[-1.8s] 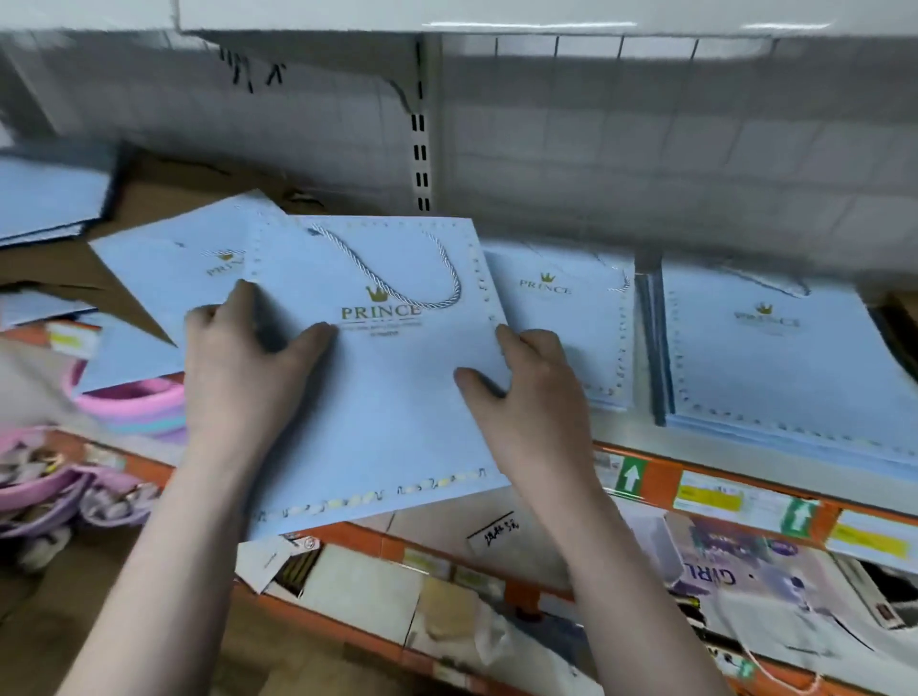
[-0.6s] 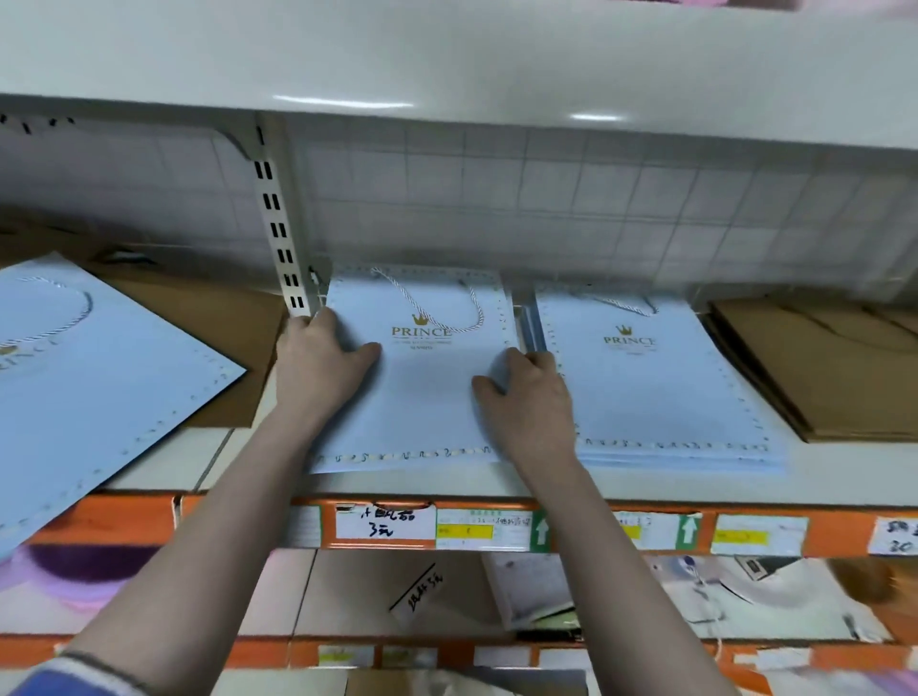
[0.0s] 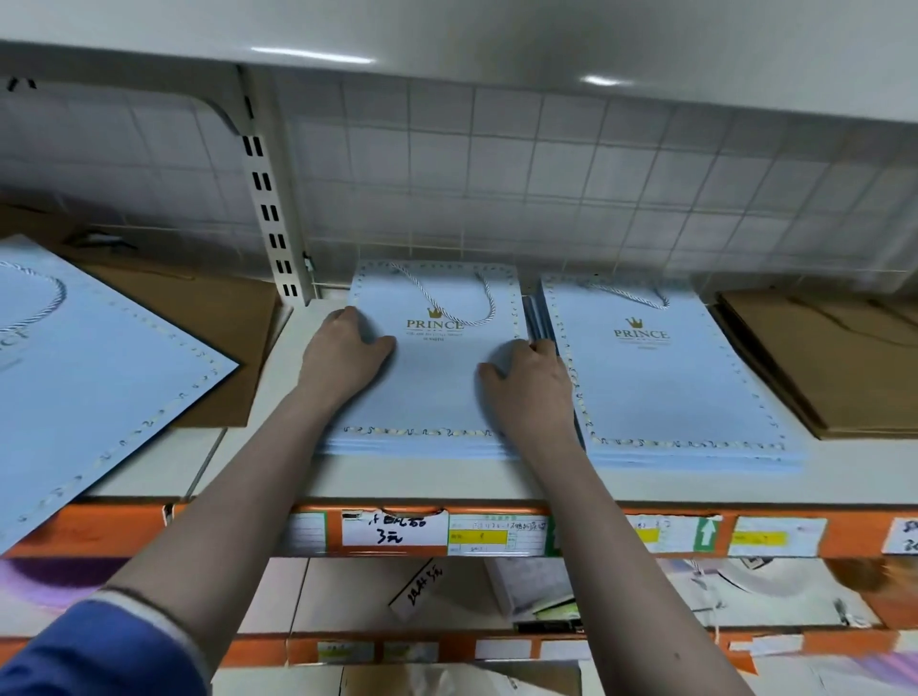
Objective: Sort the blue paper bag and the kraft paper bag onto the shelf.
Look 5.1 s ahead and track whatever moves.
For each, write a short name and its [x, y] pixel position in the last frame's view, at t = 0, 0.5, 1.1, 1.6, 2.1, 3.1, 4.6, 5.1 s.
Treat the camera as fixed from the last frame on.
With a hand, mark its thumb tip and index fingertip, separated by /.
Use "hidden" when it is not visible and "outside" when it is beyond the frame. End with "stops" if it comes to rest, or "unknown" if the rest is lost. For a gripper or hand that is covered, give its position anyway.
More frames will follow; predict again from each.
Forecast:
light blue PRINCE paper bag: [435, 352] [407, 375] stops
light blue PRINCE paper bag: [60, 373] [60, 373] [60, 373] [60, 373] [29, 389] [538, 375] [633, 362] [641, 353]
left hand: [388, 332]/[360, 337] [318, 352]/[274, 329] outside outside outside [491, 349]/[444, 359] [612, 350]/[565, 339] [632, 369]/[586, 330]
right hand: [493, 359]/[512, 353] [455, 374]/[480, 349] [257, 471]/[293, 425] [131, 405]/[179, 363] [121, 356]/[189, 344] [651, 378]/[658, 371] [726, 384]/[737, 360] [732, 409]/[758, 379]

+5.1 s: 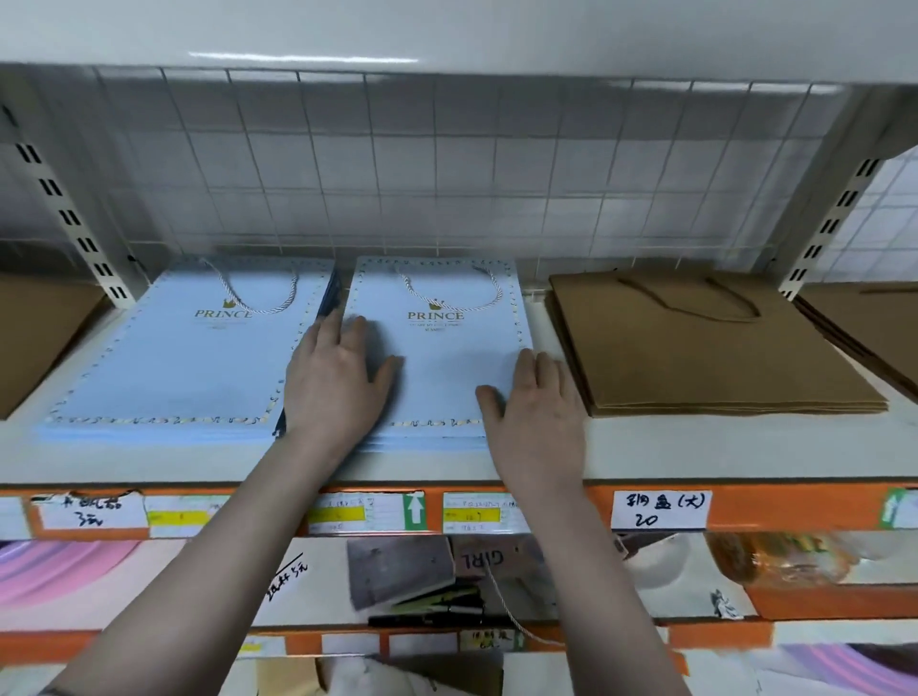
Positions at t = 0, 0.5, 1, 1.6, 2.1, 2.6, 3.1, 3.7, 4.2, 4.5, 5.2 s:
light blue PRINCE paper bag: outside outside outside outside outside outside outside outside outside [117, 355] [200, 336]
left hand: [392, 352]/[355, 315] [30, 461]/outside outside outside outside outside outside outside outside [78, 334]/[63, 292] [154, 338]/[126, 342]
right hand: [489, 388]/[529, 358] [244, 468]/[294, 419] outside outside outside outside outside outside outside/[37, 458] [144, 392]/[200, 401] [243, 356]/[293, 348]

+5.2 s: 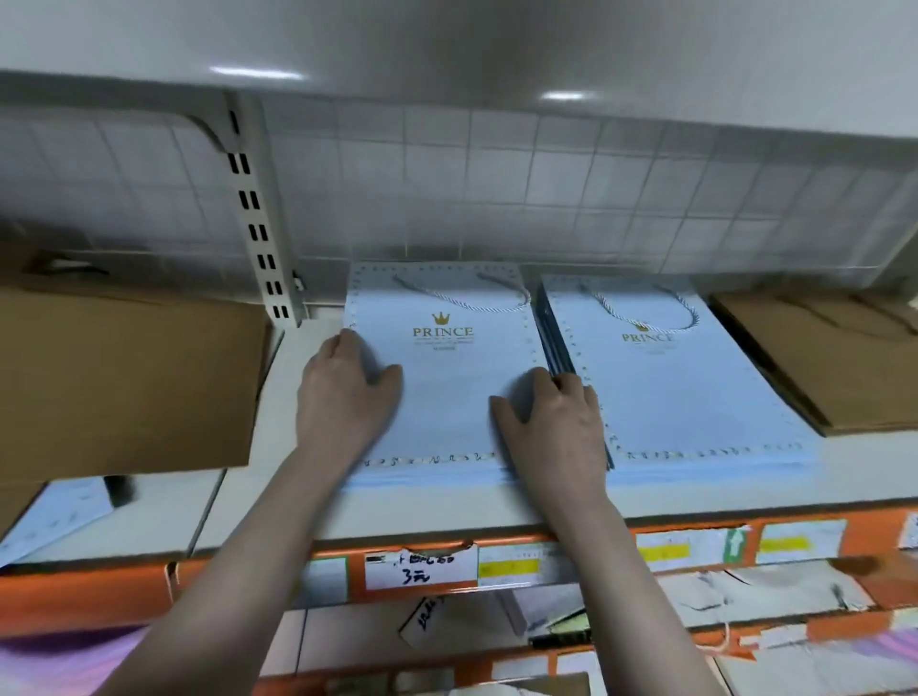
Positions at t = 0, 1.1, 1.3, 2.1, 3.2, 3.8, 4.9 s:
light blue PRINCE paper bag: [442, 366] [461, 365] stops
brown kraft paper bag: [115, 380] [115, 380] [115, 380] [89, 383] [15, 388] [250, 460] [801, 409]
left hand: [388, 368]/[366, 374] [270, 413]/[203, 387] [128, 448]/[17, 418] outside outside [26, 501]/outside [760, 389]/[680, 359]
right hand: [502, 387]/[534, 376] [437, 395]/[464, 357] [335, 423]/[374, 377] [129, 409]/[185, 361] [140, 376]/[209, 321] [372, 448]/[443, 370] outside

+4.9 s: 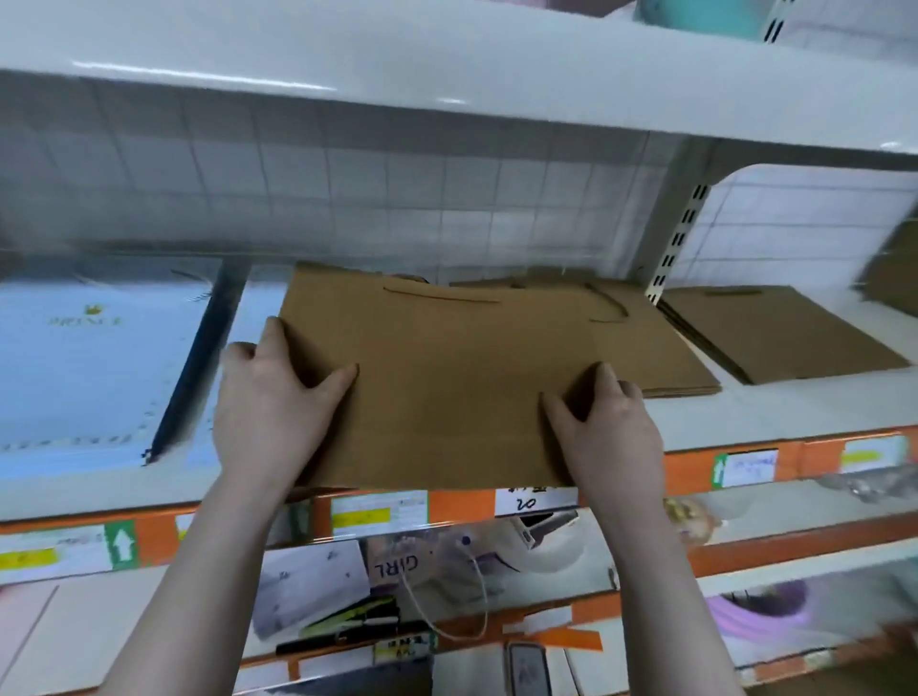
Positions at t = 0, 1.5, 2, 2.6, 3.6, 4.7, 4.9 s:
brown kraft paper bag: [442, 385] [814, 344] [816, 340] [789, 330] [836, 333] hidden hidden
left hand: [353, 363]/[287, 337] [757, 335]/[697, 306] [760, 348]/[719, 344] [735, 330]/[691, 327] [745, 373]/[709, 348] outside outside
right hand: [548, 387]/[600, 356] [874, 333]/[886, 315] [861, 332]/[864, 331] [837, 324]/[840, 328] [809, 354]/[798, 323] [286, 612]/[292, 502] [20, 582]/[62, 478]

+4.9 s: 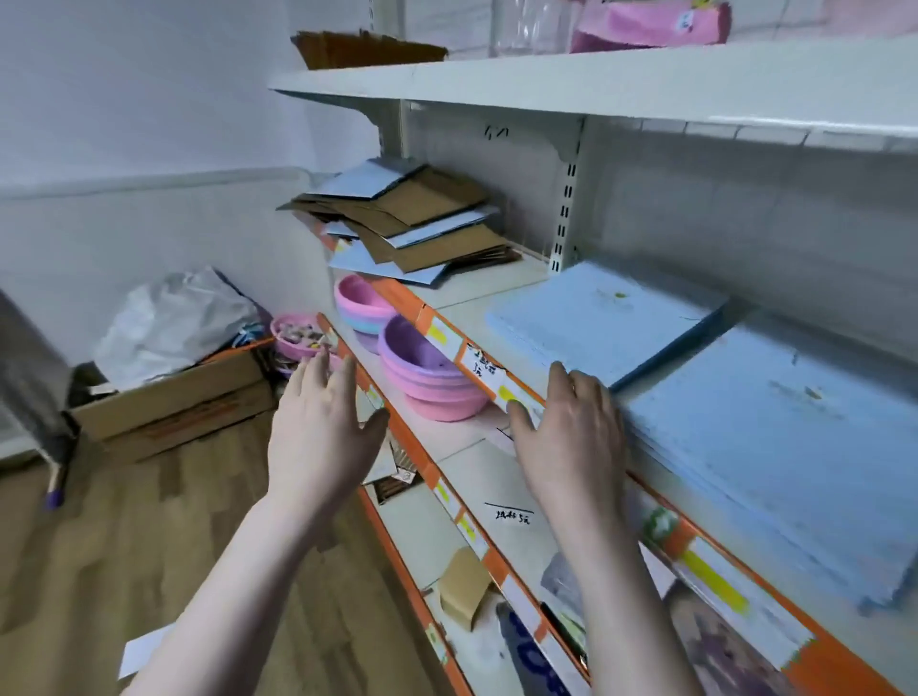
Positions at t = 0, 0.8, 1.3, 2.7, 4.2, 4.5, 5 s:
light blue PRINCE paper bag: [366, 178] [366, 178] [366, 178] [362, 186] [291, 198] [263, 206] [287, 214]
left hand: [380, 414]/[348, 365] [317, 223]/[305, 198] [317, 189]/[310, 173] [354, 180]/[345, 186] [275, 176]/[268, 172] [244, 182]/[238, 176] [266, 189]/[265, 174]
right hand: [518, 404]/[559, 370] [391, 234]/[421, 221] [363, 200]/[386, 193] [361, 181]/[388, 178] [310, 195]/[326, 200] [282, 205]/[301, 207] [298, 218]/[328, 215]

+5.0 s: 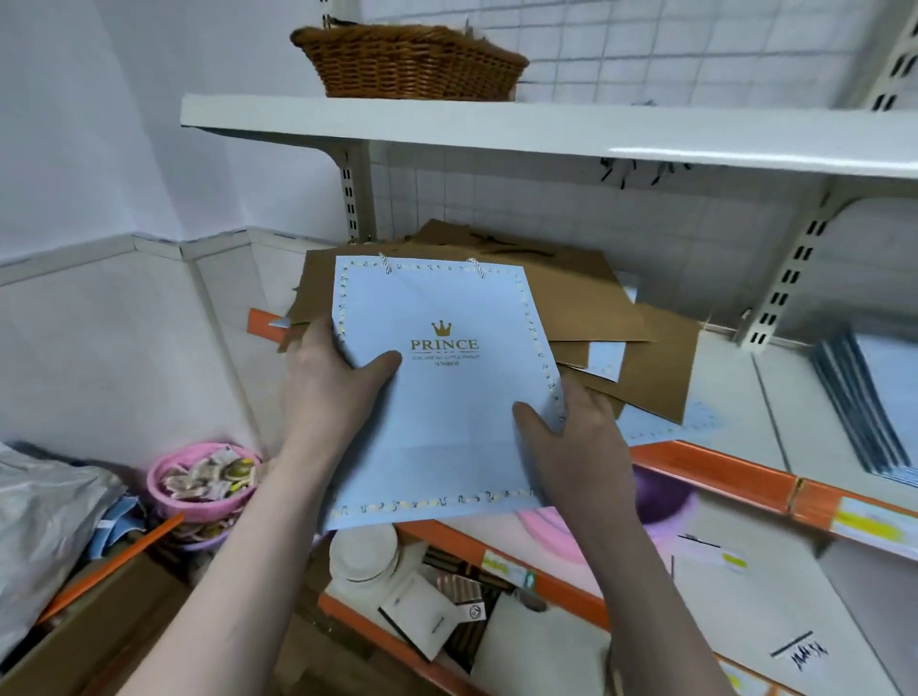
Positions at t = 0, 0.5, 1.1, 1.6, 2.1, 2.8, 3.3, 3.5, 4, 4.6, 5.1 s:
light blue PRINCE paper bag: [442, 385] outside outside outside outside outside outside outside outside outside outside
left hand: [392, 348]/[350, 314] [833, 452]/[758, 434] outside outside outside outside outside outside/[897, 386] outside/[906, 377] outside/[893, 365] outside
right hand: [521, 399]/[552, 370] outside outside outside outside outside outside outside outside outside outside

